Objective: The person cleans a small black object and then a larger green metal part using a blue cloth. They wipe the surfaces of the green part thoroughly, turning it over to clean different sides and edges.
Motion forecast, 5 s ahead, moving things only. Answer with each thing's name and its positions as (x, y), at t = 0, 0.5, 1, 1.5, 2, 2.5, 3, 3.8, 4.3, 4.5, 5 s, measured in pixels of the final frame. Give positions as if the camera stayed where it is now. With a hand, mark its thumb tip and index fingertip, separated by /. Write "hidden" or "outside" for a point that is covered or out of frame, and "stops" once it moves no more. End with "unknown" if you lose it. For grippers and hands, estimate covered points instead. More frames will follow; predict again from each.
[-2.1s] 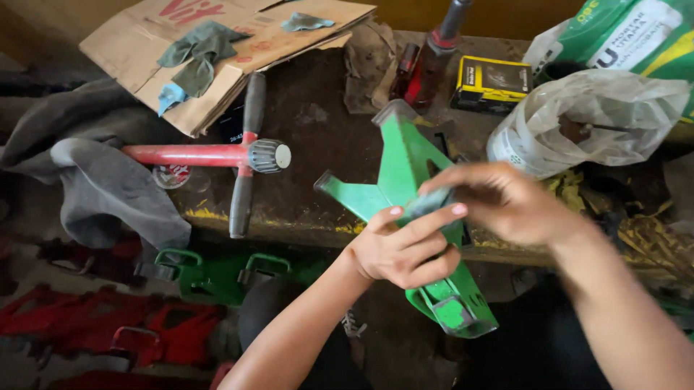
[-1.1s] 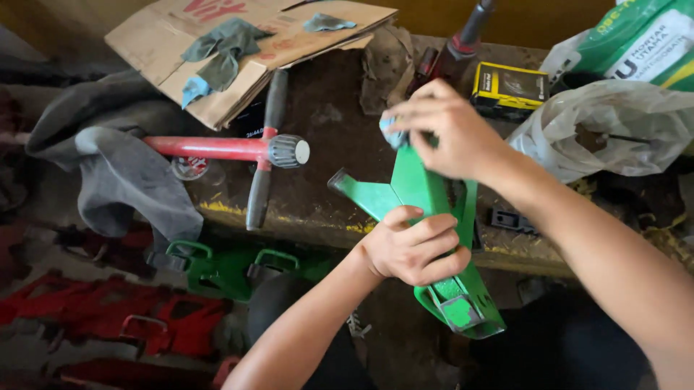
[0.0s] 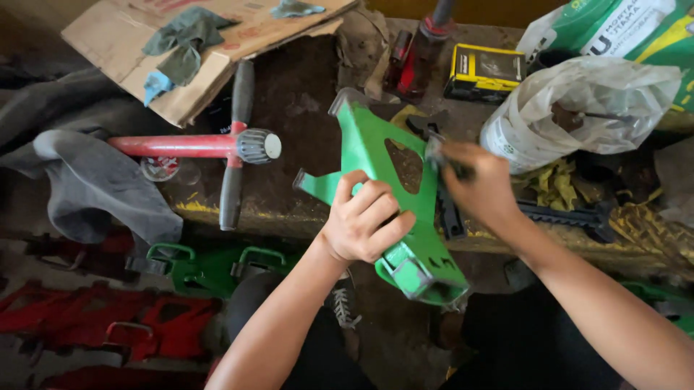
green metal jack stand base: (388, 186) (387, 189) (392, 187) (391, 187) (398, 181) (409, 179) (377, 142) (369, 143) (365, 148) (362, 151) (348, 154)
blue cleaning cloth: (440, 157) (419, 219) (377, 146) (441, 172) (438, 156) (436, 152) (441, 116) (389, 141) (436, 158) (411, 197) (435, 242)
left hand: (405, 230)/(410, 215) (404, 234)/(408, 223) (411, 230)/(414, 227) (412, 231)/(416, 221) (413, 226)/(417, 207) (432, 222)/(387, 167) (331, 133)/(319, 120) (329, 122)/(333, 116) (310, 119)/(311, 114) (295, 118)/(309, 99) (275, 119)/(289, 96)
right hand: (451, 169)/(443, 147) (416, 224)/(400, 208) (387, 155)/(375, 139) (443, 179)/(441, 162) (431, 166)/(434, 153) (442, 168)/(436, 146) (440, 142)/(441, 106) (398, 165)/(394, 127) (416, 196)/(441, 149) (414, 212)/(414, 185) (439, 247)/(430, 237)

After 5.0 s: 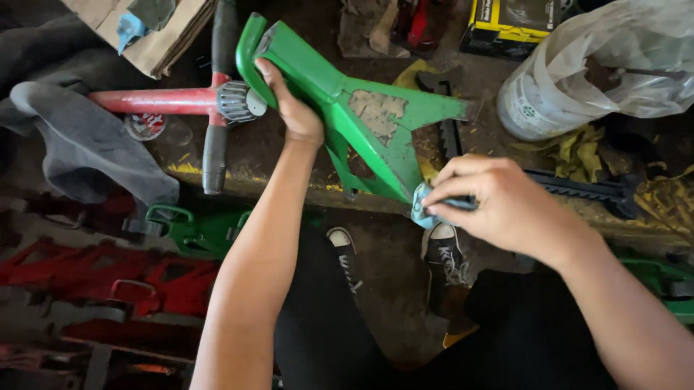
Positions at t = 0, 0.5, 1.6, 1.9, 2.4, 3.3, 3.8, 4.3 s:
green metal jack stand base: (345, 110) (341, 107) (352, 88) (353, 96) (351, 89) (358, 77) (356, 71) (374, 79)
blue cleaning cloth: (429, 206) (422, 173) (423, 121) (426, 142) (431, 139) (453, 107) (458, 79) (405, 92)
left hand: (259, 68)/(278, 43) (255, 65)/(277, 39) (278, 52)/(289, 33) (276, 54)/(294, 35) (272, 53)/(281, 31) (279, 51)/(283, 39) (279, 49)/(288, 41) (327, 49)/(334, 46)
right hand: (433, 211)/(424, 200) (422, 161)/(419, 155) (421, 145)/(417, 132) (426, 175)/(424, 167) (422, 186)/(418, 177) (432, 149)/(431, 144) (444, 122)/(440, 112) (399, 128)/(396, 118)

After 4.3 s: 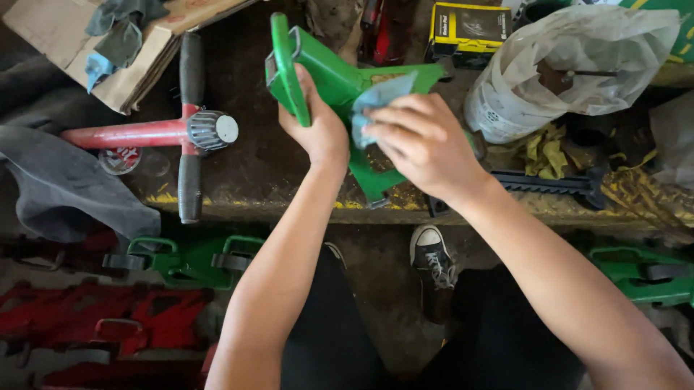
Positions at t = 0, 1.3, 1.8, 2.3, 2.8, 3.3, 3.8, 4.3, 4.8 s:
green metal jack stand base: (347, 95) (360, 129) (351, 123) (347, 114) (342, 118) (346, 121) (344, 108) (370, 122) (356, 118)
blue cleaning cloth: (377, 106) (352, 86) (342, 80) (334, 70) (330, 86) (337, 75) (354, 102) (326, 200) (365, 192)
left hand: (299, 70)/(306, 67) (349, 96)/(316, 73) (329, 88)/(302, 69) (329, 106)/(298, 69) (313, 100)/(289, 71) (328, 111)/(303, 74) (324, 89)/(297, 57) (346, 86)/(323, 46) (324, 81)/(300, 51)
right hand: (375, 140)/(371, 131) (353, 95)/(348, 73) (346, 103)/(337, 80) (331, 115)/(327, 100) (344, 130)/(327, 115) (351, 110)/(341, 37) (364, 141)/(357, 101) (344, 207)/(328, 178) (388, 197)/(378, 196)

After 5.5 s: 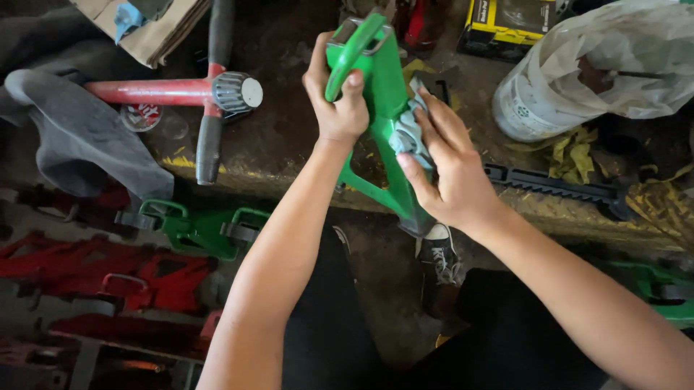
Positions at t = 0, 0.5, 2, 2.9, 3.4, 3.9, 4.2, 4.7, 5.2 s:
green metal jack stand base: (385, 114) (385, 107) (365, 108) (347, 121) (371, 105) (374, 111) stops
blue cleaning cloth: (412, 130) (404, 105) (415, 34) (335, 80) (413, 42) (416, 61) (410, 104) (457, 21) (368, 72)
left hand: (359, 77)/(346, 36) (357, 73)/(342, 38) (407, 104)/(346, 51) (387, 98)/(318, 39) (406, 126)/(315, 30) (396, 132)/(331, 37) (385, 139)/(350, 52) (322, 75)/(324, 56) (354, 84)/(361, 81)
right hand: (411, 147)/(414, 110) (393, 125)/(419, 68) (416, 46)/(407, 18) (334, 97)/(333, 81) (412, 47)/(410, 32) (423, 59)/(419, 46) (417, 72)/(412, 61) (461, 41)/(475, 34) (375, 118)/(368, 83)

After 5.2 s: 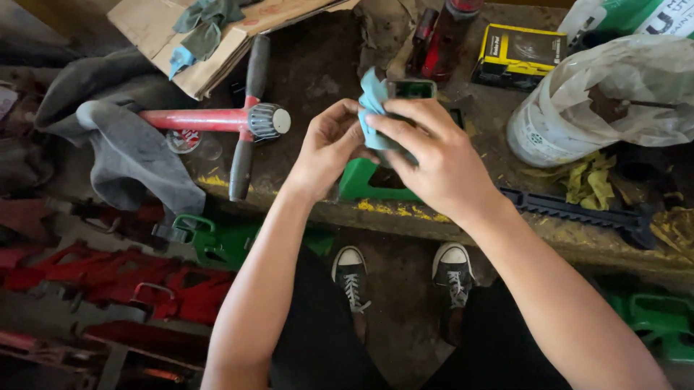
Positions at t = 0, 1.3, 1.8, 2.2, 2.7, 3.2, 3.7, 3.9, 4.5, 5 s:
green metal jack stand base: (385, 157) (385, 157) (385, 157) (381, 146) (368, 159) (355, 164) (368, 154) (367, 147) (387, 126) (381, 122)
blue cleaning cloth: (375, 110) (347, 145) (352, 210) (373, 249) (403, 180) (413, 172) (416, 194) (415, 183) (377, 156) (390, 136)
left hand: (364, 121)/(370, 118) (329, 169)/(333, 167) (340, 141)/(326, 137) (405, 146)/(378, 76) (388, 122)/(348, 124) (387, 115)/(344, 128) (392, 116)/(376, 80) (371, 91)/(347, 71) (401, 44)/(363, 45) (401, 38)/(361, 37)
right hand: (381, 152)/(373, 122) (365, 131)/(350, 129) (355, 184)/(347, 194) (379, 254)/(377, 236) (395, 177)/(397, 167) (412, 166)/(405, 155) (401, 186)/(392, 170) (406, 179)/(394, 161) (386, 177)/(372, 154) (358, 221)/(340, 193)

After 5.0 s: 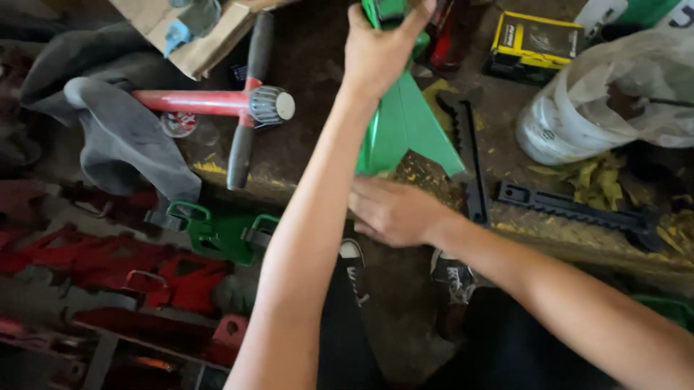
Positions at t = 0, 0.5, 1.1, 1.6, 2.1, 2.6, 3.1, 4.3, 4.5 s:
green metal jack stand base: (399, 103) (389, 104) (396, 102) (393, 108) (379, 89) (494, 61) (476, 66) (441, 77) (433, 75)
blue cleaning cloth: (406, 120) (424, 96) (451, 130) (436, 172) (466, 143) (422, 128) (383, 118) hidden hidden
left hand: (425, 10)/(379, 8) (420, 6)/outside outside/(375, 2) (412, 6)/(379, 3) (371, 35)/(364, 17) (374, 50)/(416, 20) (378, 75)/(407, 52) (336, 73)/(382, 26) (332, 68)/(381, 17)
right hand: (365, 208)/(348, 178) (419, 153)/(400, 121) (448, 151)/(450, 130) (439, 120)/(449, 146) (454, 107)/(440, 126) (407, 143)/(405, 108) (387, 132)/(383, 111) (402, 130)/(385, 107) (418, 117)/(401, 86)

